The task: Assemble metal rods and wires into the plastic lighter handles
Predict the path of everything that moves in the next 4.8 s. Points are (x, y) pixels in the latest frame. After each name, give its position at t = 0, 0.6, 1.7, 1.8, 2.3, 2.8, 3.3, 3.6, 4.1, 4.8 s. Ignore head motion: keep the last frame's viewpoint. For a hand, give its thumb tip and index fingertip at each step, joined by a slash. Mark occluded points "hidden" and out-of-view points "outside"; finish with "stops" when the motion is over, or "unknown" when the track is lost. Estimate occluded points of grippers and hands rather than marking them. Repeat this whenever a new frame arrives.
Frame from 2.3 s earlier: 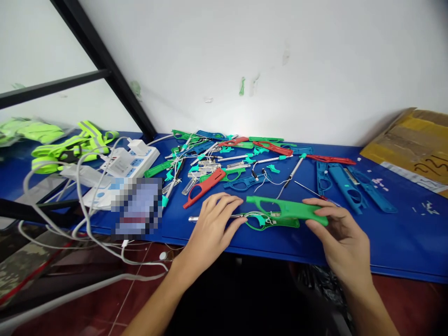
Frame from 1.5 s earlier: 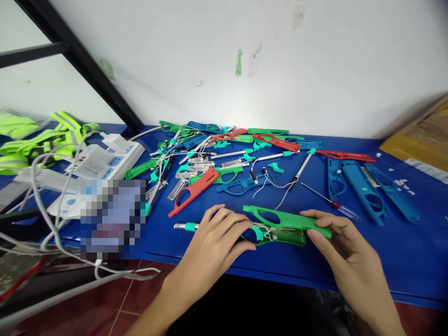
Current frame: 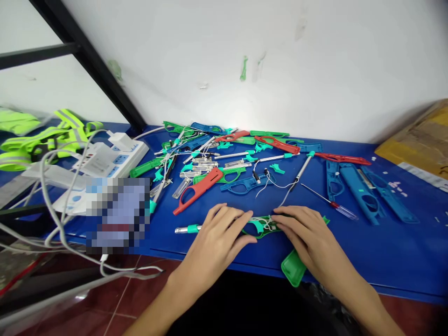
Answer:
left hand: (255, 236)/(256, 217) (243, 230)/(247, 221) (231, 226)/(236, 223) (232, 226)/(236, 224) (232, 226)/(235, 224) (233, 227)/(236, 225) (233, 227)/(237, 222) (227, 230)/(250, 222) (235, 230)/(249, 223) (238, 230)/(250, 221)
right hand: (283, 225)/(271, 220) (269, 241)/(257, 216) (245, 219)/(244, 224) (243, 220)/(243, 226) (252, 227)/(241, 226) (263, 230)/(244, 223) (258, 234)/(246, 214) (259, 235)/(246, 224) (259, 230)/(259, 222) (287, 260)/(284, 221)

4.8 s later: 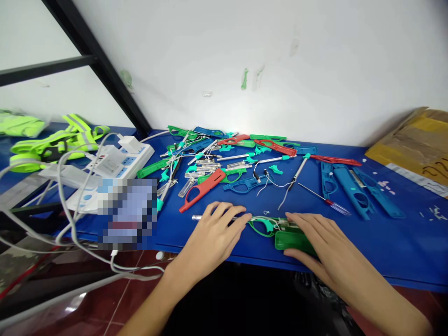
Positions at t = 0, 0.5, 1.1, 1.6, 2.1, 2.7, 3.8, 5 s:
green lighter handle cover half: (308, 243) (312, 236) (308, 241) (285, 242) (288, 232) (284, 217) (296, 239) (271, 243)
left hand: (240, 225)/(251, 217) (258, 225)/(257, 214) (258, 224)/(259, 211) (253, 223)/(257, 216) (261, 247)/(260, 217) (256, 235)/(257, 217) (254, 233)/(257, 220) (246, 238)/(254, 219)
right hand: (286, 251)/(283, 215) (288, 241)/(276, 225) (332, 236)/(329, 220) (303, 252)/(294, 234) (304, 241)/(294, 221) (298, 228)/(289, 209) (295, 232)/(287, 221) (262, 248)/(263, 221)

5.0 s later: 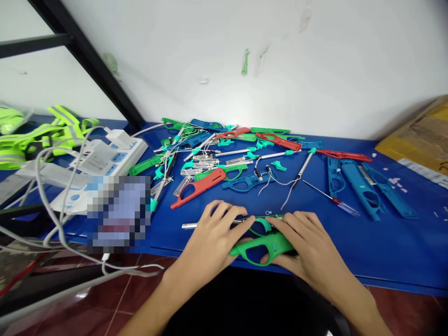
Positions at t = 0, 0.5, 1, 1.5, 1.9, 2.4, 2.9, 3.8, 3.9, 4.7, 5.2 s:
green lighter handle cover half: (274, 245) (270, 242) (268, 241) (268, 234) (286, 215) (275, 226) (276, 228) (278, 229) stops
left hand: (247, 241)/(256, 221) (253, 256)/(249, 217) (240, 224)/(244, 225) (234, 224)/(243, 225) (241, 229)/(244, 217) (260, 240)/(259, 209) (258, 236)/(259, 214) (255, 234)/(260, 219) (255, 233)/(260, 220) (256, 239)/(265, 215) (256, 240)/(267, 220)
right hand: (265, 253)/(266, 223) (266, 256)/(267, 223) (266, 249)/(266, 223) (266, 242)/(268, 223) (284, 227)/(276, 198) (277, 233)/(266, 215) (276, 240)/(270, 217) (282, 235)/(277, 223) (283, 235)/(277, 223) (279, 235)/(276, 224) (278, 236)/(274, 223)

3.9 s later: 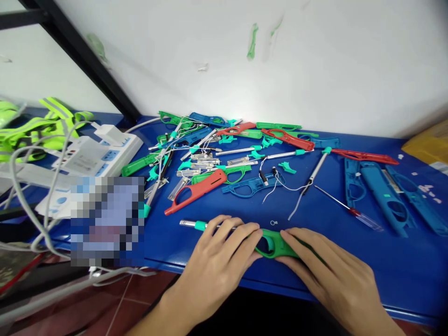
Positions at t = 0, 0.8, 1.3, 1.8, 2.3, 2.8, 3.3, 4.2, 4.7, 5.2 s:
green lighter handle cover half: (283, 245) (284, 247) (283, 247) (282, 246) (283, 242) (283, 240) (284, 246) (311, 231) (317, 294) (311, 282)
left hand: (257, 249)/(263, 233) (258, 255)/(270, 227) (258, 254)/(272, 233) (268, 267)/(269, 231) (267, 260)/(268, 226) (264, 259)/(265, 221) (264, 256)/(264, 232) (264, 256)/(267, 238) (264, 253)/(262, 241) (263, 246)/(259, 236)
right hand: (289, 251)/(283, 237) (286, 252)/(282, 237) (284, 252)/(280, 236) (284, 253)/(279, 235) (282, 251)/(275, 229) (283, 251)/(275, 229) (286, 254)/(278, 233) (311, 238)/(306, 211) (312, 262)/(294, 249) (316, 257)/(286, 234)

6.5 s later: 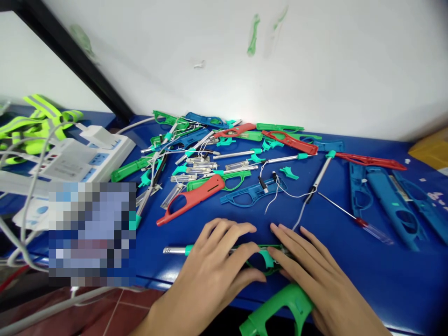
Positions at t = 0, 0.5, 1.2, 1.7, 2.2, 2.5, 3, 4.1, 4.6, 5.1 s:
green lighter handle cover half: (295, 299) (295, 298) (296, 299) (356, 307) (283, 260) (282, 258) (282, 258) (288, 255) (286, 259) (294, 250)
left hand: (264, 270)/(259, 254) (266, 277)/(258, 255) (266, 275)/(250, 254) (260, 288)/(247, 241) (233, 255)/(242, 240) (236, 253)/(245, 242) (235, 251)/(250, 241) (225, 249)/(256, 236) (235, 253)/(250, 232) (236, 250)/(247, 244)
right hand: (312, 281)/(265, 247) (316, 283)/(266, 246) (308, 275)/(267, 249) (332, 315)/(336, 256) (285, 270)/(279, 242) (282, 268)/(276, 240) (282, 270)/(276, 243) (290, 265)/(282, 242) (292, 265)/(286, 242) (302, 262)/(295, 237)

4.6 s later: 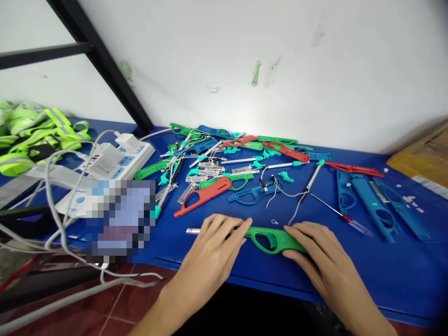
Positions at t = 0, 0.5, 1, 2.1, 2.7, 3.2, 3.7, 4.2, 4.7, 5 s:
green lighter handle cover half: (283, 242) (290, 235) (286, 241) (290, 240) (323, 228) (301, 291) (294, 281) (293, 278) (291, 277) (315, 285)
left hand: (241, 238)/(254, 220) (242, 234)/(251, 230) (243, 235)/(249, 230) (248, 239)/(254, 220) (279, 263)/(282, 243) (273, 257)/(278, 241) (272, 256)/(277, 243) (274, 257)/(278, 244) stops
right hand: (289, 248)/(284, 228) (297, 245)/(291, 225) (293, 250)/(286, 232) (294, 250)/(289, 230) (303, 236)/(311, 238) (294, 263)/(284, 249) (305, 258)/(275, 242) (303, 255)/(277, 246) (300, 256)/(277, 243) (303, 278)/(305, 233)

